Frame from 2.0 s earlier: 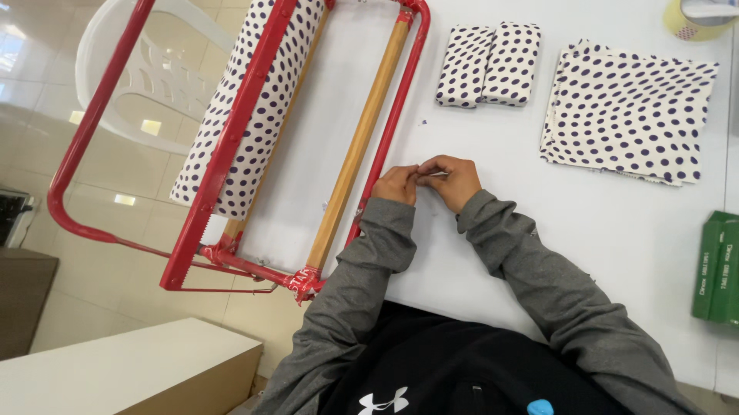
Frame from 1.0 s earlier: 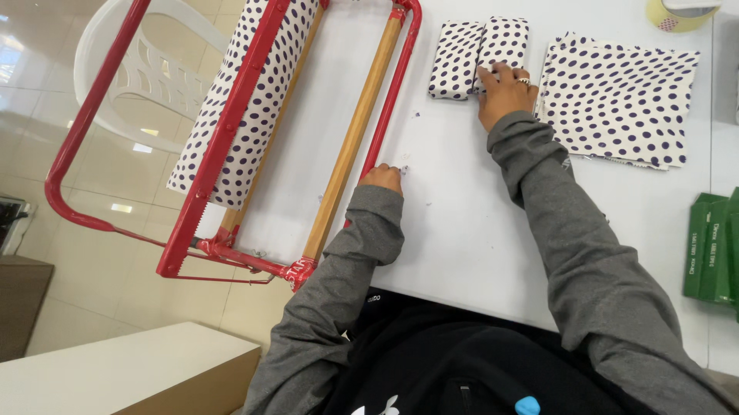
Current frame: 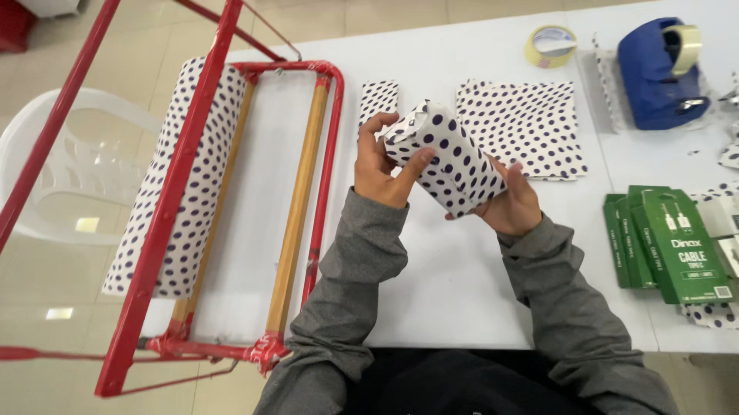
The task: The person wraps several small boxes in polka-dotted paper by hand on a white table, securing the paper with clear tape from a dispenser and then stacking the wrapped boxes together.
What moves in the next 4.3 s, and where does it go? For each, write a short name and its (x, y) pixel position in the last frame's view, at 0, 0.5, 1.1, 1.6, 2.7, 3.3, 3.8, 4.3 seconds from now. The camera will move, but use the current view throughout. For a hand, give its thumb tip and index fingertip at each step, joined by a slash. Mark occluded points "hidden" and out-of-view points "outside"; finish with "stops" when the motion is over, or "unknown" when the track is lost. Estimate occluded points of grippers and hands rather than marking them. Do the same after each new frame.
polka-dot wrapping paper of a small package: (445, 159) (473, 160) (475, 165) (477, 165) (493, 187) (497, 193) (501, 192) (502, 196)
left hand: (431, 156)/(393, 121) (455, 151)/(439, 133) (450, 159)/(446, 168) (445, 150)/(458, 164) (441, 164)/(452, 152) (448, 184)/(443, 181) (453, 175)/(452, 176) (459, 177)/(459, 181)
right hand: (519, 160)/(459, 148) (482, 200)/(502, 171) (489, 190)/(506, 171) (490, 193)/(510, 172) (538, 188)/(559, 164) (536, 180)/(550, 165) (538, 177)/(543, 167) (528, 184)/(520, 172)

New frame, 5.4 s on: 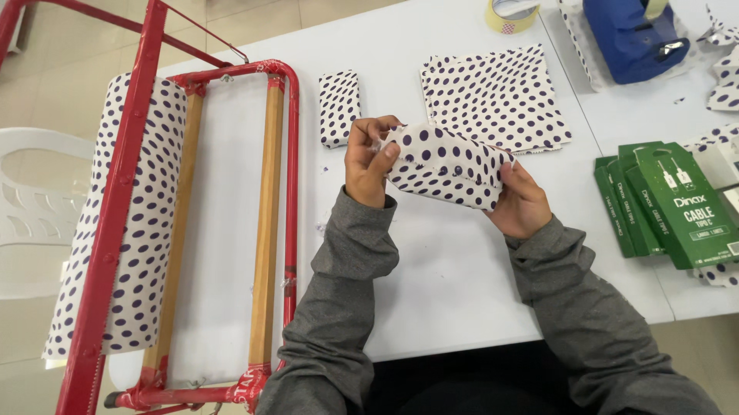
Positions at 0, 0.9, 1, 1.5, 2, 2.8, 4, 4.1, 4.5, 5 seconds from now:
polka-dot wrapping paper of a small package: (447, 167) (428, 157) (433, 147) (442, 136) (445, 133) (436, 143) stops
left hand: (393, 147)/(376, 143) (369, 123)/(342, 111) (382, 125)/(376, 123) (427, 151)/(428, 140) (444, 165)/(435, 138) (430, 164)/(425, 159) (417, 152)/(413, 156) (418, 151)/(415, 155) (424, 160)/(417, 155) (418, 162)/(419, 166)
right hand: (506, 160)/(479, 143) (476, 204)/(479, 157) (473, 203)/(484, 158) (460, 196)/(484, 155) (464, 195)/(492, 156) (463, 198)/(485, 163) (451, 197)/(469, 158) (454, 194)/(471, 154) stops

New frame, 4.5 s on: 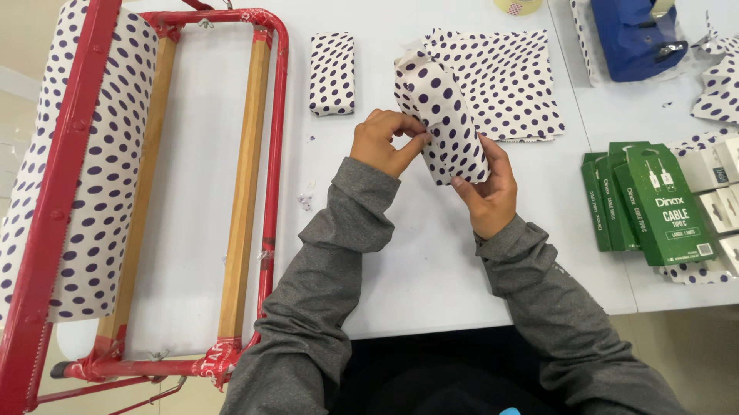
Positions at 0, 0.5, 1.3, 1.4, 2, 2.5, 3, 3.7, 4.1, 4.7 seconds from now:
polka-dot wrapping paper of a small package: (440, 120) (440, 119) (440, 120) (441, 120) (415, 150) (412, 149) (453, 163) (481, 148) (487, 146) (449, 159)
left hand: (428, 136)/(422, 131) (420, 139)/(420, 143) (431, 136)/(426, 129) (433, 133)/(426, 125) (415, 149)/(412, 144) (404, 136)/(381, 120) (430, 133)/(429, 138) (441, 175)/(442, 156) (433, 172)/(438, 161) (401, 189)/(406, 182)
right hand: (456, 176)/(480, 136) (456, 174)/(478, 134) (462, 176)/(473, 145) (467, 171)/(480, 138) (430, 183)/(451, 150) (414, 208)/(431, 158) (470, 176)/(482, 153) (475, 179)/(466, 176) (469, 182)/(453, 182) (440, 191)/(428, 188)

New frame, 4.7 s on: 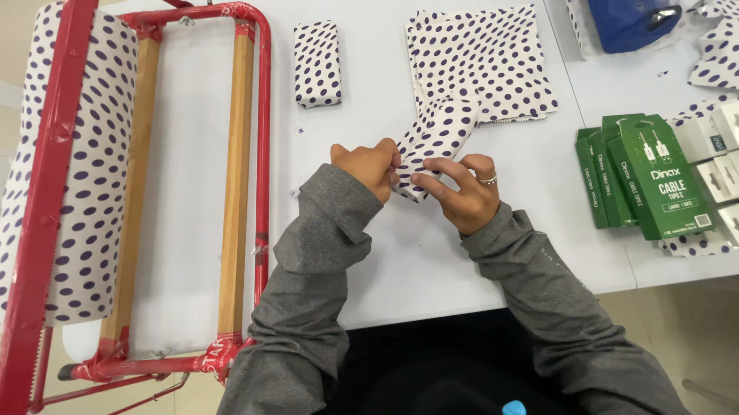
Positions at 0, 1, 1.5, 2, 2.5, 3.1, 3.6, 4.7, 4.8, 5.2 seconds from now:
polka-dot wrapping paper of a small package: (434, 145) (455, 153) (463, 148) (468, 134) (462, 142) (441, 162) (482, 136) (484, 138) (483, 137) (473, 141)
left hand: (389, 178)/(393, 171) (427, 165)/(426, 157) (422, 151)/(422, 153) (412, 162)/(407, 163) (411, 155)/(403, 161) (427, 162)/(426, 111) (426, 182)/(439, 150) (443, 170)/(429, 165) (444, 184)/(426, 163) (432, 181)/(435, 164)
right hand: (427, 178)/(414, 175) (450, 167)/(450, 148) (457, 165)/(452, 151) (452, 169)/(435, 171) (455, 160)/(444, 155) (456, 174)/(463, 148) (472, 169)/(472, 169) (475, 168)/(462, 169) (475, 166)/(462, 168) (469, 162)/(459, 164)

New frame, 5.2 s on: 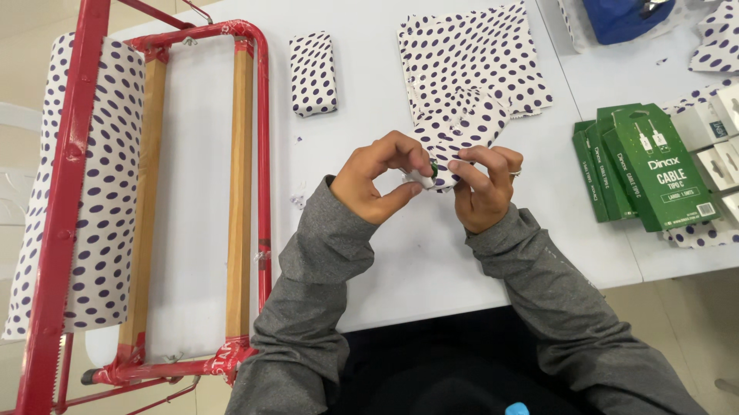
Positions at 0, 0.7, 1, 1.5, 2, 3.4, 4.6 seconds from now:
polka-dot wrapping paper of a small package: (461, 141) (457, 138) (460, 135) (452, 133) (443, 114) (449, 163) (477, 218)
green cable box with window: hidden hidden hidden hidden (466, 121) (381, 170) (390, 223)
left hand: (420, 182)/(421, 166) (409, 173)/(419, 150) (401, 178)/(417, 159) (423, 156)/(406, 142) (428, 165)/(411, 132) (378, 165)/(391, 148) (483, 232)/(488, 206)
right hand: (462, 162)/(450, 164) (455, 169)/(441, 172) (458, 167)/(444, 172) (457, 171)/(445, 177) (430, 182)/(477, 129) (508, 158)/(497, 111) (535, 242)/(517, 190)

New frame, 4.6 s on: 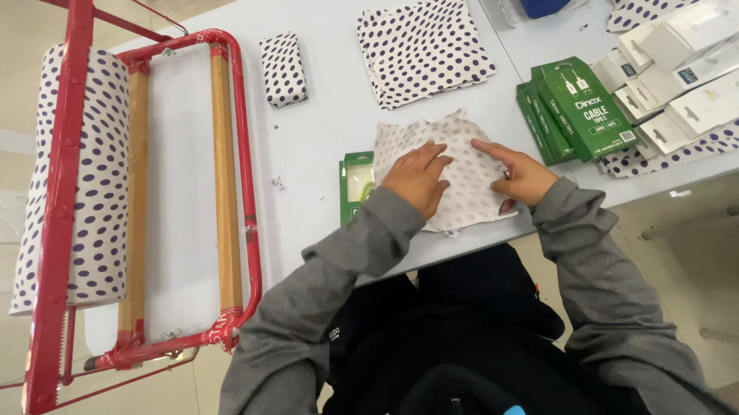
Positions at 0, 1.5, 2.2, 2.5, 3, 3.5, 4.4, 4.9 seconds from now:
polka-dot wrapping paper of a small package: (441, 173) (471, 187) (468, 186) (468, 186) (470, 187) (470, 190) (471, 203) (473, 199)
left hand: (447, 184)/(449, 161) (464, 194)/(458, 144) (447, 208)/(446, 169) (464, 212)/(484, 173) (483, 204)/(513, 165) (492, 212)/(516, 165) (495, 215)/(507, 176) (495, 215)/(507, 173)
right hand: (494, 187)/(472, 142) (474, 137)/(468, 134) (529, 169)/(558, 137) (526, 163)/(546, 134) (535, 162)/(548, 140) (532, 157)/(531, 152) (487, 148)/(485, 142) (500, 150)/(496, 147)

